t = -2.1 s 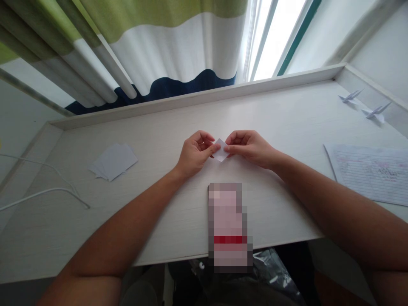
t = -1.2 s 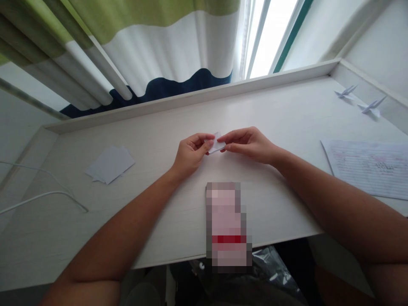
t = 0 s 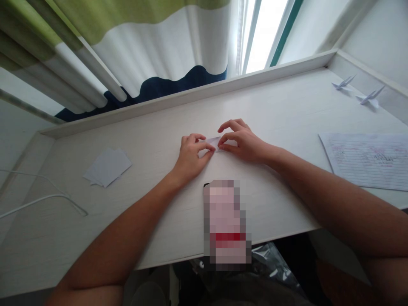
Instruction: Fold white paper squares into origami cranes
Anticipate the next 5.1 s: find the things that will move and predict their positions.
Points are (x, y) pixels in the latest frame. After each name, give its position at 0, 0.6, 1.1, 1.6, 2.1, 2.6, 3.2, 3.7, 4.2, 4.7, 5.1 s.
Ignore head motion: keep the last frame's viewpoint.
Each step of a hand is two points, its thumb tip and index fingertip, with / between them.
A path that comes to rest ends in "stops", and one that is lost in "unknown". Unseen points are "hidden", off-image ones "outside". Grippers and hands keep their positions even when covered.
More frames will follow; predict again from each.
left hand: (211, 151)/(214, 151) (214, 154)/(215, 159) (212, 150)/(212, 156) (212, 149)/(211, 155) (213, 150)/(211, 154) (210, 152)/(212, 155) (210, 155)/(213, 159) (211, 156)/(214, 159) (211, 157)/(214, 161) (212, 155)/(213, 161) (214, 154)/(218, 156)
right hand: (219, 147)/(220, 150) (221, 149)/(218, 152) (220, 146)/(220, 149) (218, 144)/(220, 147) (218, 146)/(218, 148) (216, 149)/(216, 151) (214, 148)/(218, 149) (215, 143)/(217, 145) (214, 144)/(217, 144) (218, 140)/(218, 142) (222, 136)/(219, 139)

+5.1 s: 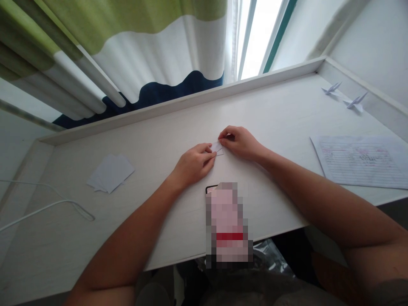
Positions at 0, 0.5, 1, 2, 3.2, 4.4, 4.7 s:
left hand: (214, 158)/(218, 159) (214, 156)/(218, 157) (216, 159)/(219, 156) (212, 154)/(211, 148) (211, 152)/(210, 154) (208, 150)/(208, 148) (208, 150)/(213, 145)
right hand: (221, 140)/(218, 143) (218, 146)/(217, 147) (224, 142)/(218, 143) (219, 149)/(215, 147) (222, 148)/(214, 148) (219, 151)/(215, 150) (221, 147)/(217, 149)

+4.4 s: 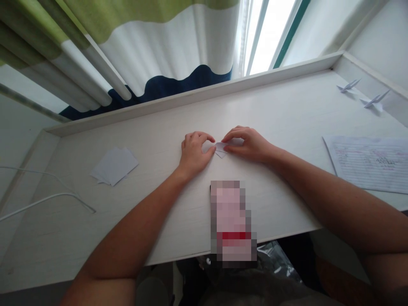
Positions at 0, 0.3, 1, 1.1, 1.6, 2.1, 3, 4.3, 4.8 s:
left hand: (213, 147)/(214, 144) (213, 147)/(219, 142) (215, 149)/(221, 148) (214, 148)/(221, 147) (215, 148)/(220, 150) (215, 148)/(220, 149) (220, 151)/(224, 148) (219, 155)/(219, 156) (219, 154)/(219, 156)
right hand: (225, 148)/(221, 147) (227, 144)/(223, 146) (226, 142)/(225, 145) (228, 143)/(224, 145) (226, 139)/(226, 142) (223, 148)/(220, 149) (225, 142)/(222, 146) (227, 148)/(225, 152) (225, 153)/(225, 155)

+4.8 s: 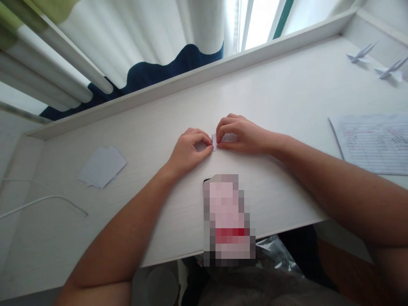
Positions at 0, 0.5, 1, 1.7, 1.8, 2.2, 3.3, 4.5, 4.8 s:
left hand: (211, 146)/(211, 148) (215, 146)/(212, 148) (216, 147)/(212, 148) (213, 146)/(214, 142) (214, 146)/(215, 141) (215, 146)/(219, 143) (216, 146)/(217, 149) (216, 149)/(222, 146) (215, 149)/(221, 144)
right hand: (218, 145)/(219, 147) (217, 144)/(218, 145) (217, 143)/(217, 145) (222, 135)/(216, 137) (222, 135)/(217, 136) (220, 134)/(219, 138) (218, 133)/(219, 136) (221, 137)/(217, 136) (220, 137)/(217, 135)

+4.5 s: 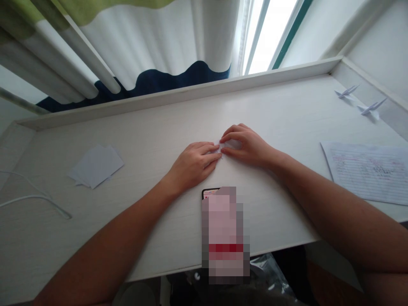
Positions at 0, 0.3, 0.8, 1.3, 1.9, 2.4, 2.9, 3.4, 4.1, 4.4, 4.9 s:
left hand: (217, 160)/(222, 157) (216, 159)/(221, 155) (215, 160)/(221, 156) (214, 159)/(220, 154) (214, 160)/(219, 152) (215, 160)/(222, 152) (215, 160)/(222, 151) (215, 159)/(221, 149) (215, 160)/(221, 148) (215, 159)/(220, 147) (216, 160)/(223, 152)
right hand: (223, 148)/(219, 147) (221, 148)/(219, 146) (222, 143)/(222, 145) (221, 141)/(223, 144) (222, 142)/(223, 144) (222, 141)/(224, 144) (223, 141)/(224, 144) (223, 140)/(223, 143) (223, 145)/(221, 145) stops

